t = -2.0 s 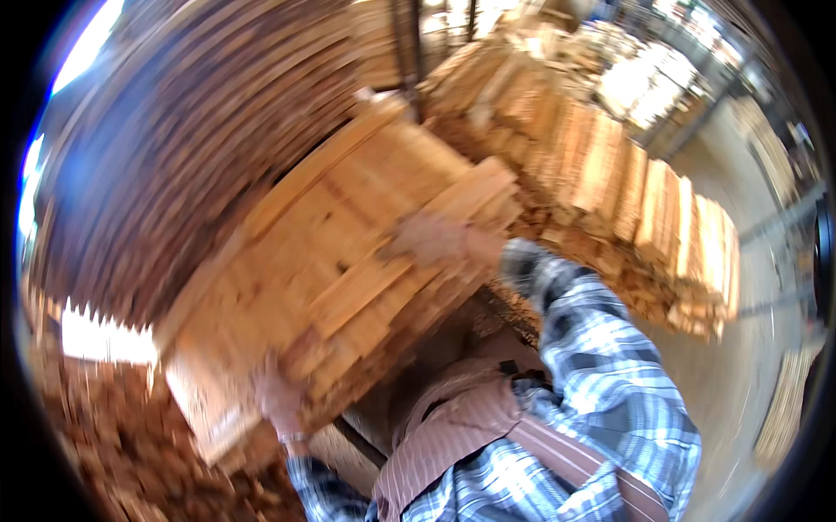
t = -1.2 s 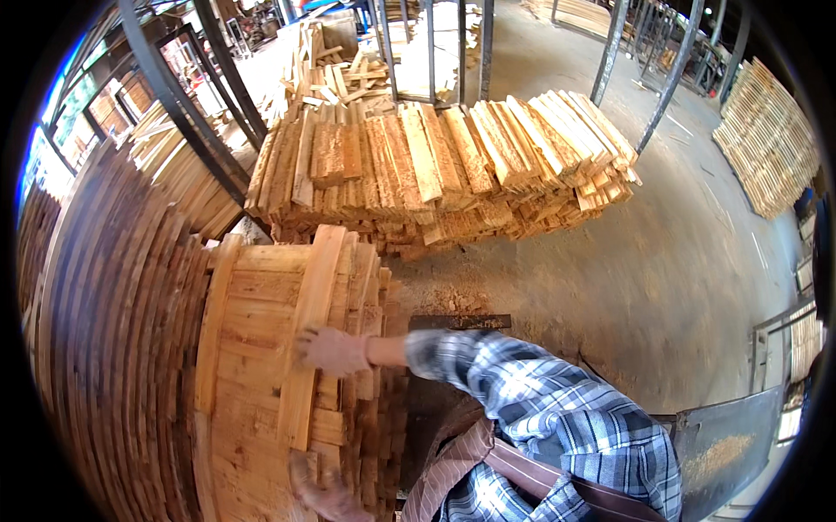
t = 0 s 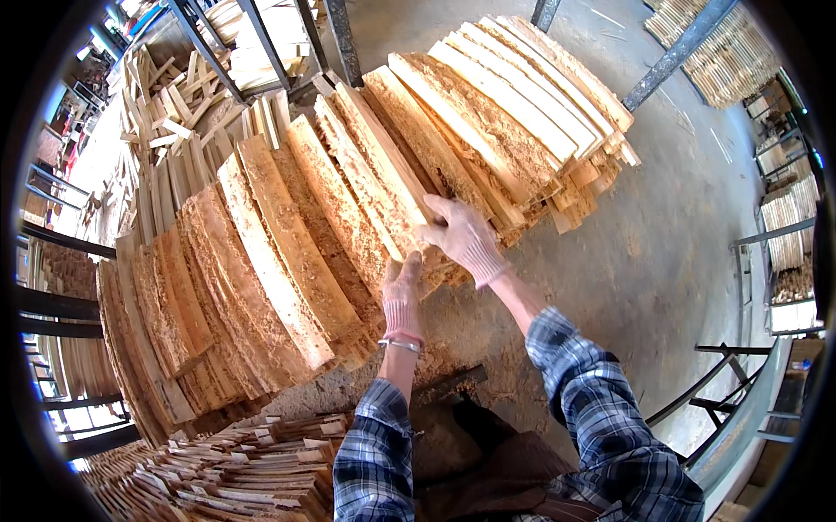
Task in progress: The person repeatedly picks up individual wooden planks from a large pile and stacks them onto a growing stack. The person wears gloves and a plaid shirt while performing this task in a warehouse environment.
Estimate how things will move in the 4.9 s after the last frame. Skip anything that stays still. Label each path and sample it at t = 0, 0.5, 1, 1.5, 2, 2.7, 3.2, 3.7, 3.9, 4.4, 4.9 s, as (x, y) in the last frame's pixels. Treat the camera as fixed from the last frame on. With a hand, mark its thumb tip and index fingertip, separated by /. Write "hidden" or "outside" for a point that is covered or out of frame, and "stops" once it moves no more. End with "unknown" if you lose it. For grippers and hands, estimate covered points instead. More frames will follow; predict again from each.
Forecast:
bundle of wooden planks: (375, 172) (392, 186) (403, 210) (429, 368) outside outside outside outside stops
left hand: (417, 257)/(400, 262) (428, 278)/(420, 275) (442, 276)/(422, 278) (460, 427)/(443, 395) outside outside outside outside outside outside outside
right hand: (417, 240)/(432, 200) (450, 253)/(451, 226) (466, 277)/(465, 264) (474, 308)/(449, 308) outside outside outside outside outside outside outside

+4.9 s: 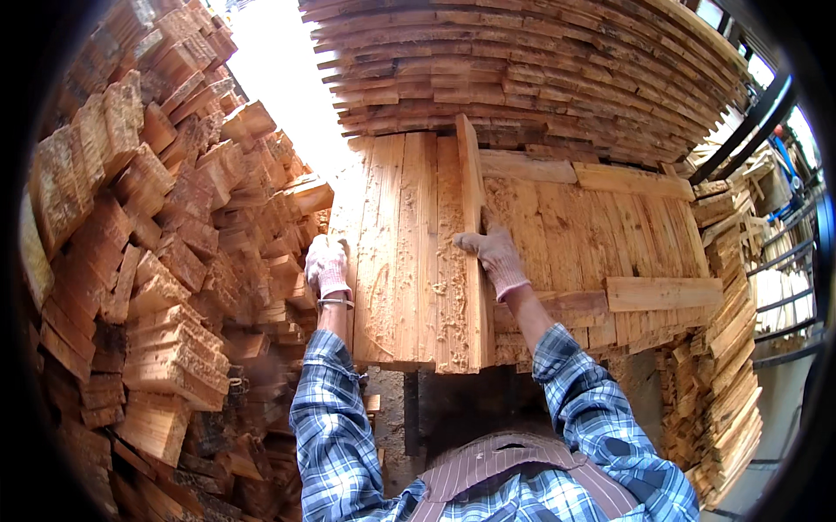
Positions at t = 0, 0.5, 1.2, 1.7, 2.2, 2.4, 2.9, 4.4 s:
bundle of wooden planks: (411, 248) (427, 243) (434, 221) stops
small bundle of wooden planks: (732, 336) (732, 336) (732, 336) (732, 336) (732, 336) (731, 342) (733, 336) (599, 240)
long wooden plank: hidden hidden hidden hidden (726, 359) (733, 360) (728, 349) (616, 235)
left hand: (333, 239)/(329, 243) (329, 234)/(323, 245) (343, 227)/(344, 226) (602, 321)/(605, 312) (701, 362)/(704, 332) (696, 360)/(706, 335) (711, 348)/(712, 336) (545, 268)/(531, 236)
right hand: (456, 240)/(477, 215) (486, 240)/(501, 217) (467, 223)/(468, 218) (634, 387)/(644, 374) (703, 380)/(699, 392) (707, 383)/(704, 385) (700, 359)/(698, 361) (630, 250)/(635, 245)

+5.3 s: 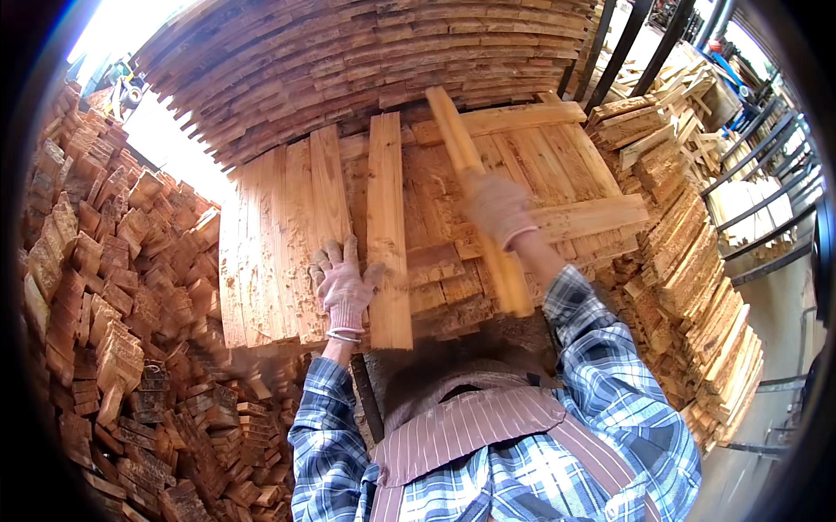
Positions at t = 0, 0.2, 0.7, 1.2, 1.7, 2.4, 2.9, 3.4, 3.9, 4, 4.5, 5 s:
small bundle of wooden planks: (389, 228) (388, 228) (376, 234) (373, 223) stops
long wooden plank: (481, 202) (457, 209) (407, 216) (422, 217) (422, 196) (304, 178) (297, 174) (301, 162) stops
pale smooth wooden plank: hidden hidden hidden hidden hidden hidden hidden outside outside (392, 6) (377, 245) (308, 291)
left hand: (381, 266)/(347, 238) (381, 266)/(350, 237) (387, 271)/(353, 239) (428, 331)/(400, 285) (340, 315)/(309, 299) (254, 286)/(224, 288) (252, 284)/(226, 278) (247, 284)/(225, 280) (249, 287)/(230, 283) (245, 287)/(227, 283) (367, 252)/(372, 248) (287, 314)/(264, 299)
right hand: (463, 209)/(469, 172) (443, 214)/(462, 171) (394, 222)/(411, 180) (410, 212)/(427, 185) (424, 223)/(421, 174) (320, 187)/(302, 169) (315, 181)/(305, 168) outside outside (437, 99)/(437, 65) (530, 304)/(510, 263) (410, 297)/(388, 262)

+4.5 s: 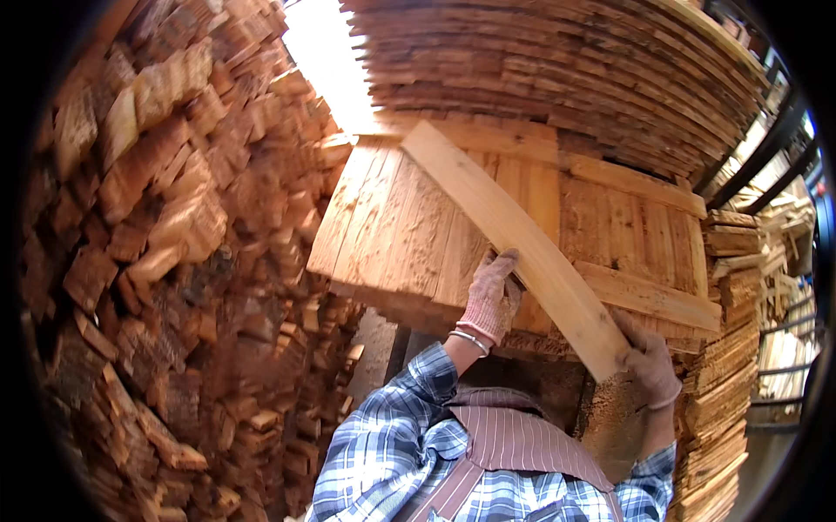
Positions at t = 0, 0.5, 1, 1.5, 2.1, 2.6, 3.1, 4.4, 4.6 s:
pale smooth wooden plank: (520, 245) (447, 256) (535, 250) stops
bundle of sawdust-covered planks: hidden hidden (742, 392) (742, 392) (741, 413) (737, 410) (739, 412) (732, 433) (726, 448)
left hand: (511, 246)/(515, 245) (407, 265)/(388, 241) (470, 244)/(464, 209) (624, 377)/(626, 364) (686, 393)/(674, 392) (669, 409)/(678, 380) (675, 406)/(681, 387) (678, 411)/(669, 411) (659, 427)/(644, 431)
right hand: (621, 355)/(617, 313) (520, 303)/(516, 264) (563, 355)/(576, 323) (633, 424)/(627, 420) (677, 419)/(678, 416) (680, 416)/(680, 412) (672, 420)/(674, 421) (642, 455)/(643, 450) (625, 476)/(625, 468)

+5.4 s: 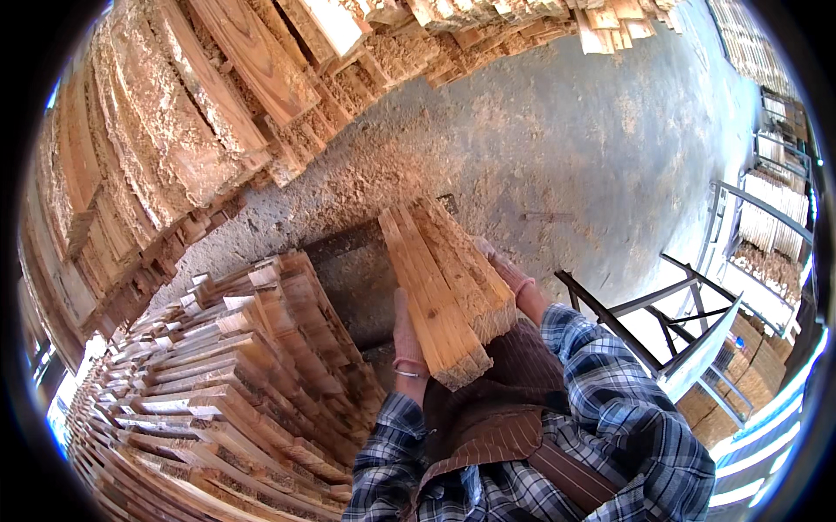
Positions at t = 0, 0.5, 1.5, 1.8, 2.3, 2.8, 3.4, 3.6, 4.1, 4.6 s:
bundle of sawdust-covered planks: (447, 287) (443, 311) outside outside outside outside outside outside outside outside
golden wooden plank: hidden hidden (215, 515) (198, 462) (191, 460) (176, 444) (153, 427) (153, 445) (207, 491) (206, 505)
left hand: (402, 295)/(427, 286) (423, 301)/(415, 293) outside outside/(260, 520) (278, 521)/outside (251, 499)/(225, 505) outside outside outside outside
right hand: (471, 276)/(464, 249) (459, 288)/(455, 261) outside/(147, 490) (189, 488)/(140, 441) (185, 487)/(144, 447) (166, 474)/(114, 414) (134, 453)/(114, 409) (134, 460)/(133, 430) (192, 507)/(189, 479) (231, 514)/(170, 498)

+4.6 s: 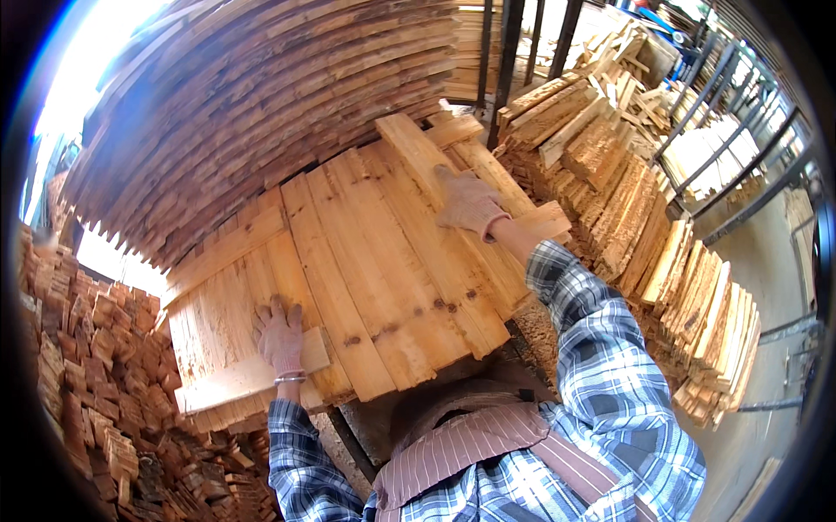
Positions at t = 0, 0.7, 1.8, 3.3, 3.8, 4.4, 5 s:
golden wooden plank: (457, 202) (502, 176) (453, 194) (463, 275) (444, 274) (444, 271) (468, 238)
left hand: (297, 307)/(274, 297) (297, 314)/(273, 302) (303, 320)/(290, 307) (360, 406)/(347, 386) (308, 356)/(281, 330) (308, 350)/(285, 320) (534, 360)/(530, 335)
right hand: (448, 221)/(455, 169) (497, 185)/(502, 151) (453, 229)/(453, 196) (494, 284)/(449, 279) (452, 293)/(412, 287) (434, 293)/(412, 285) (603, 296)/(609, 285)

